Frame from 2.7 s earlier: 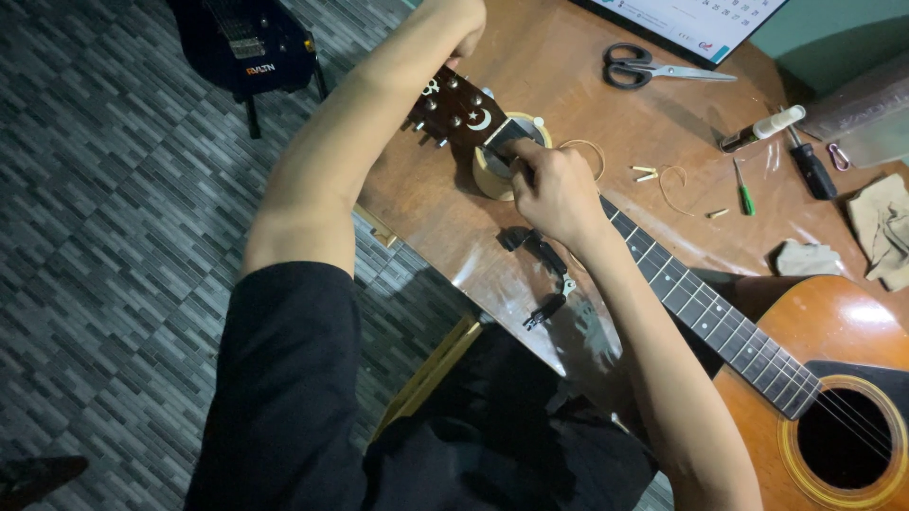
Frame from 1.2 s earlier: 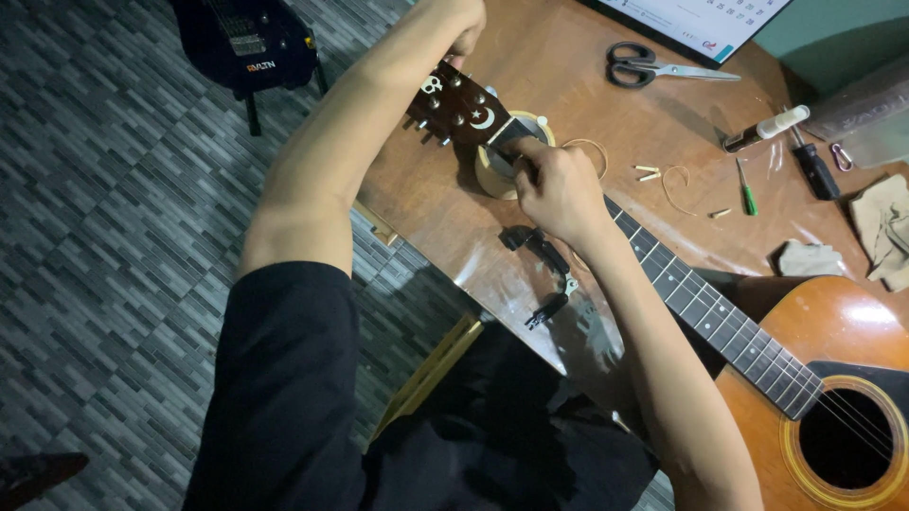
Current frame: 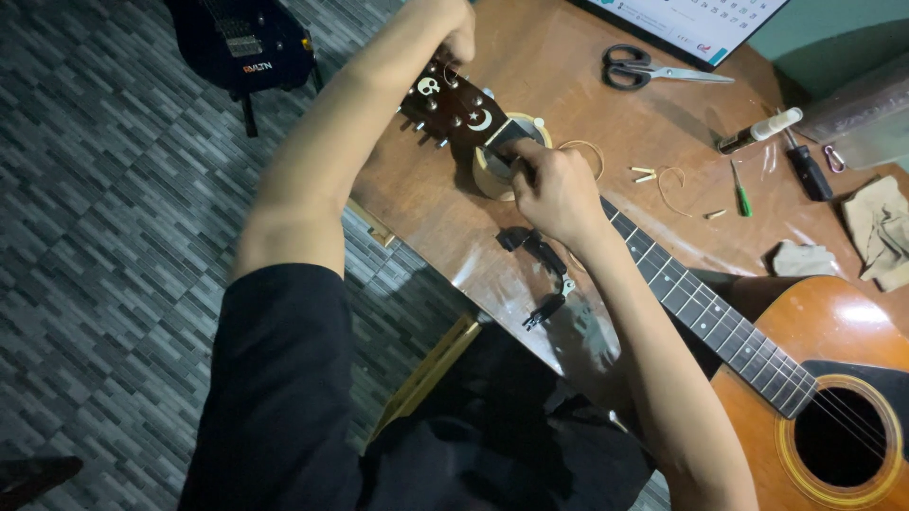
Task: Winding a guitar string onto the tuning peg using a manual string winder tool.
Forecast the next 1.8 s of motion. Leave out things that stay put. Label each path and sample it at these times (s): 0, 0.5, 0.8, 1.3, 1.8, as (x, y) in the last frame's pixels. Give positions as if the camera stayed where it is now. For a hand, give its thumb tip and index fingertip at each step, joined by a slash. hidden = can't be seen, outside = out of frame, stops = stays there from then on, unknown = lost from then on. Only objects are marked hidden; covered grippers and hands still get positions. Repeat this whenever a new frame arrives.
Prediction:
right hand: (528, 175)/(502, 155) (529, 174)/(503, 155) (529, 176)/(506, 160) (528, 166)/(501, 157) (531, 157)/(504, 156)

